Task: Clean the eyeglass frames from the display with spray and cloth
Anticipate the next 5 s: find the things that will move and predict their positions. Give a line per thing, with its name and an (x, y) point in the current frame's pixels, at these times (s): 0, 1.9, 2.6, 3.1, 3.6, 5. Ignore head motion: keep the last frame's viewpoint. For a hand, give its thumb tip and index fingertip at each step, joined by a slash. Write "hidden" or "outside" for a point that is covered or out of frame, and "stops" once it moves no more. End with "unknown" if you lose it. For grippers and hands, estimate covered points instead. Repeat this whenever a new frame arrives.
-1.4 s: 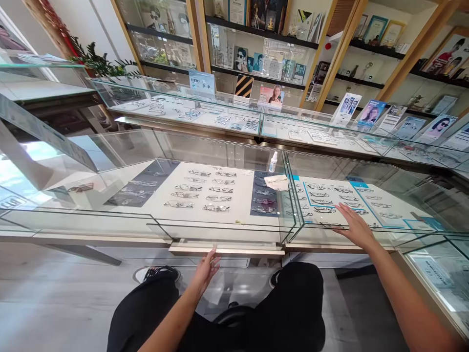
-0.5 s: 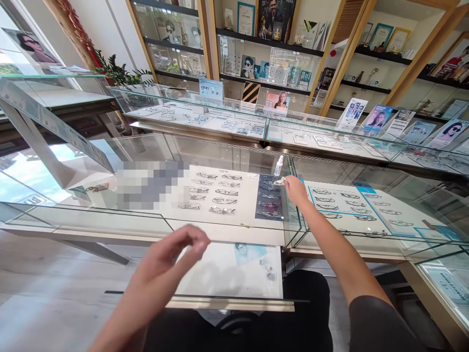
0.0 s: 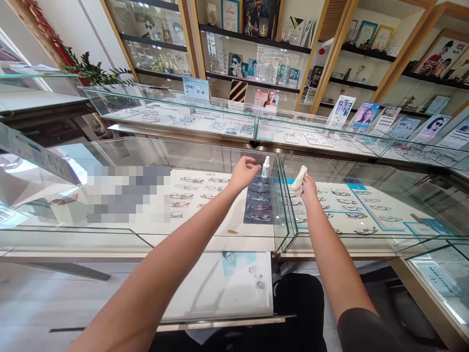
small white spray bottle: (265, 168) hidden (145, 183) stops
two thin eyeglass frames, purple and gold: (258, 212) (258, 212) (255, 214) (253, 213) (212, 273) (248, 214)
right hand: (302, 171)/(302, 175) (260, 216)/(259, 212) (258, 215)/(260, 214) (258, 216)/(256, 214) (222, 276)/(220, 270) (259, 218)/(253, 212)

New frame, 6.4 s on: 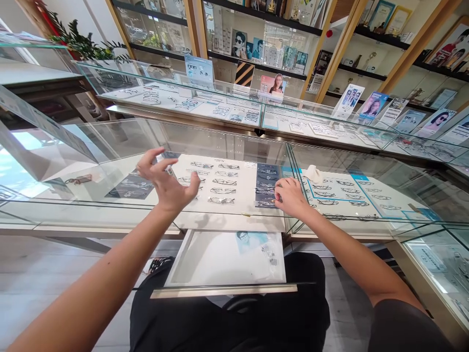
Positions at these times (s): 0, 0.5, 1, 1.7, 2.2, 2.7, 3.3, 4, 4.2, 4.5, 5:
two dark thin eyeglass frames: (267, 178) (267, 178) (267, 178) (272, 180) (270, 182) (261, 213) (279, 201) (276, 164) stops
left hand: (195, 176)/(177, 165) (256, 243)/(258, 248) unknown
right hand: (277, 200)/(279, 203) (300, 186)/(303, 187) (321, 190)/(324, 187) stops

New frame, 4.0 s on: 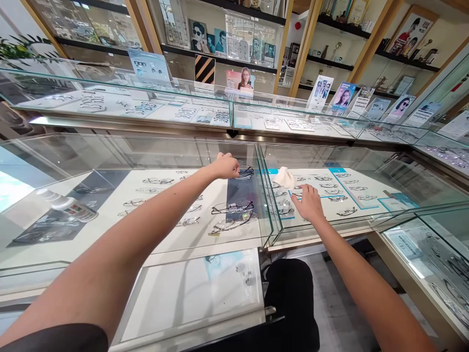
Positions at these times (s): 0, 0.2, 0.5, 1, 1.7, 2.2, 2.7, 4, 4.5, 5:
two thin eyeglass frames, purple and gold: (232, 217) (232, 217) (232, 217) (237, 215) (242, 200) (245, 187) (238, 187) stops
left hand: (237, 175)/(234, 175) (239, 174)/(236, 174) (240, 174)/(236, 176) (241, 221)/(234, 211) (237, 203)/(235, 200) (241, 189)/(239, 187) (240, 189)/(238, 189) unknown

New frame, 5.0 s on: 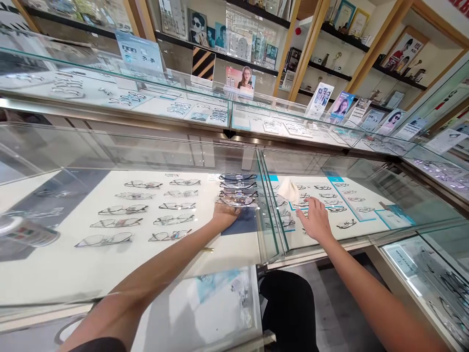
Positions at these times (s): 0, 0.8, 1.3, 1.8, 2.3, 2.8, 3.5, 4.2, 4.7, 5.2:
dark thin eyeglass frame: (238, 205) (240, 336) (241, 173) stops
two metal eyeglass frames with tags: (171, 228) (171, 228) (171, 228) (171, 228) (171, 228) (171, 228) (171, 228) (163, 227) (158, 237) (122, 351)
left hand: (241, 200)/(238, 204) outside (255, 162)/(240, 181) (252, 158)/(239, 170) (245, 173)/(241, 175) (70, 294)/(61, 304) outside outside outside outside
right hand: (299, 209)/(304, 201) (299, 207)/(304, 200) (299, 207)/(303, 200) (298, 207)/(303, 200) (299, 208)/(304, 200) (307, 212)/(305, 211) (168, 265)/(168, 264) (170, 235)/(170, 227) (168, 239)/(167, 237) (156, 335)/(153, 330)

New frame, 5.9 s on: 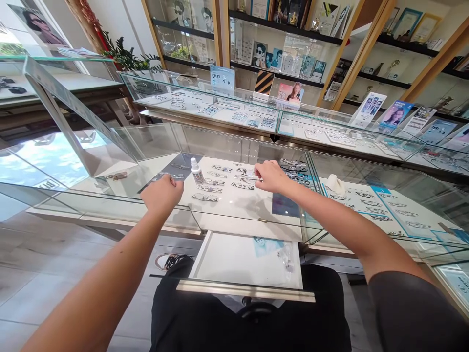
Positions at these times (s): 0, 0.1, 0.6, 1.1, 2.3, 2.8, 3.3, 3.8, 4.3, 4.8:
two slim metal eyeglass frames: (243, 184) (243, 184) (243, 184) (243, 184) (243, 184) (240, 195) (236, 211) (230, 236) (246, 202) (253, 156)

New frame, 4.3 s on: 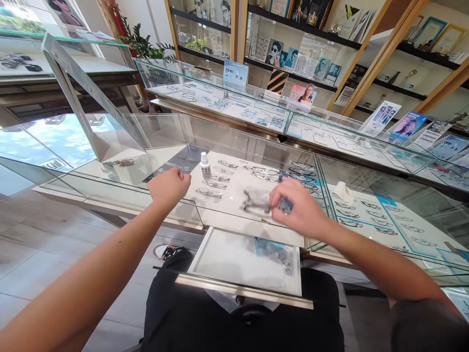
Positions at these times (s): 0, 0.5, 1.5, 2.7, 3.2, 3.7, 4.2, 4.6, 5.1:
two slim metal eyeglass frames: (257, 204) (262, 156) (265, 163) stops
thin black metal eyeglass frame: (248, 167) (248, 167) (248, 167) (248, 167) (244, 184) (239, 208) (230, 243) (273, 161) (264, 156)
left hand: (182, 178)/(181, 184) (182, 178)/(180, 183) (182, 177)/(180, 184) (182, 177)/(181, 184) (181, 178)/(180, 185) (182, 178)/(182, 184) (186, 175)/(182, 178) (193, 174)/(180, 164) (193, 174)/(179, 164)
right hand: (272, 210)/(274, 211) (270, 160)/(270, 160) (257, 161)/(255, 161) unknown

